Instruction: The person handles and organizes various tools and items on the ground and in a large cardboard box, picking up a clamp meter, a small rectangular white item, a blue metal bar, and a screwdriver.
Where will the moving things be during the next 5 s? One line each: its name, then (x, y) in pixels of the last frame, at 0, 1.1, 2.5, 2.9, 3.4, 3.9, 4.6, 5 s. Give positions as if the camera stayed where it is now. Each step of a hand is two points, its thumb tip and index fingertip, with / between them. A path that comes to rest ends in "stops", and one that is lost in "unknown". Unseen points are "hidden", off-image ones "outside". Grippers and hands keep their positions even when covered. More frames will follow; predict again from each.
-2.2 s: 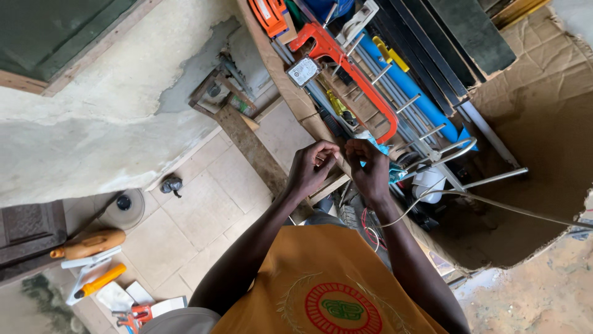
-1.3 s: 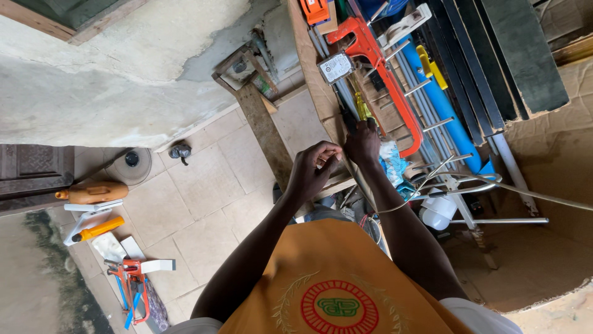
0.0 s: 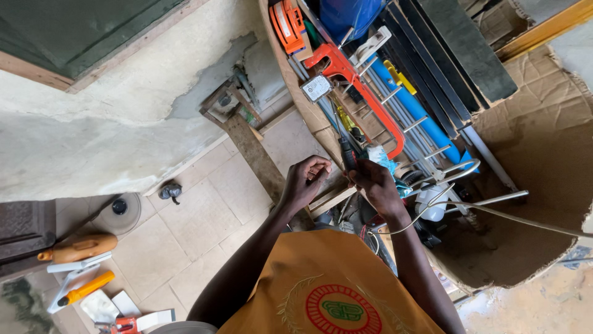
screwdriver with black and red handle: (345, 146) (242, 206) outside outside outside outside outside outside
left hand: (330, 168)/(330, 165) (242, 207)/(249, 202) outside/(208, 333) outside outside outside outside outside
right hand: (350, 173)/(346, 167) (267, 238)/(262, 220) outside/(234, 325) outside outside outside outside outside

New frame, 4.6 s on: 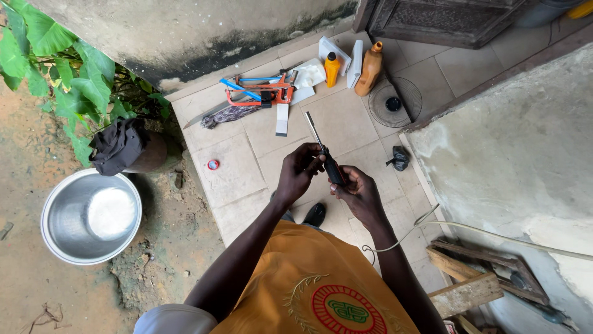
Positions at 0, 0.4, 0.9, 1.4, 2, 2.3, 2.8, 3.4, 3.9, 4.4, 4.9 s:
screwdriver with black and red handle: (325, 152) (326, 126) (302, 52) (272, 14) outside (315, 1) (314, 62) (311, 73) (293, 72) stops
left hand: (323, 158)/(323, 150) (324, 132)/(324, 125) (303, 56)/(303, 53) (273, 16)/(273, 13) outside (326, 3)/outside (314, 55)/(307, 55) (301, 74)/(298, 74) (299, 71)/(297, 72) (295, 52)/(293, 52) (280, 28)/(279, 27)
right hand: (332, 188)/(333, 173) (334, 158)/(334, 147) (313, 85)/(320, 70) (286, 42)/(291, 26) (330, 3)/outside (332, 21)/(330, 19) (318, 70)/(320, 75) (311, 80)/(312, 83) (308, 83)/(308, 84) (310, 70)/(308, 72) (291, 30)/(290, 31)

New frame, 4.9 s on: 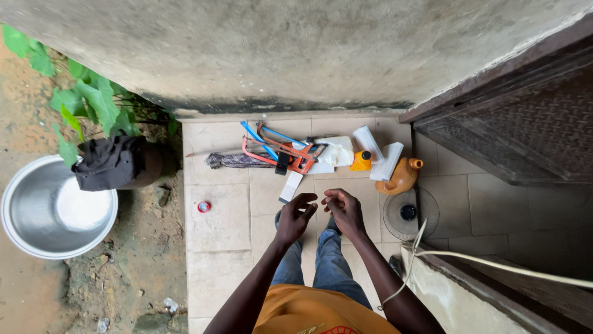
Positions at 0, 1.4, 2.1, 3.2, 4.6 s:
left hand: (315, 205)/(314, 196) (292, 227)/(289, 217) (296, 286)/(290, 277) outside outside
right hand: (327, 199)/(325, 195) (313, 226)/(306, 220) (308, 272)/(300, 267) outside outside

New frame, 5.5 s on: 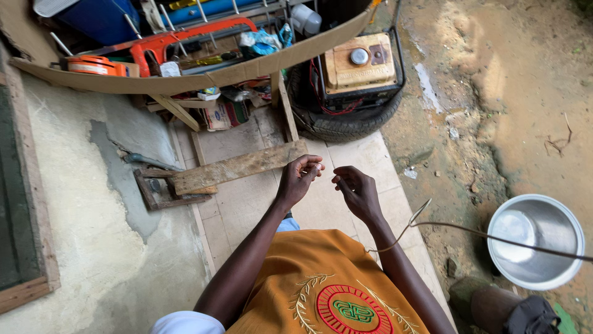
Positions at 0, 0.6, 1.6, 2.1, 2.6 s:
left hand: (319, 166)/(321, 160) (289, 130)/(292, 124) (297, 82)/(295, 78) (258, 71)/(257, 67) (246, 44)/(243, 44)
right hand: (337, 178)/(335, 174) (314, 136)/(312, 132) (315, 78)/(311, 75) (277, 61)/(270, 58) (255, 25)/(249, 26)

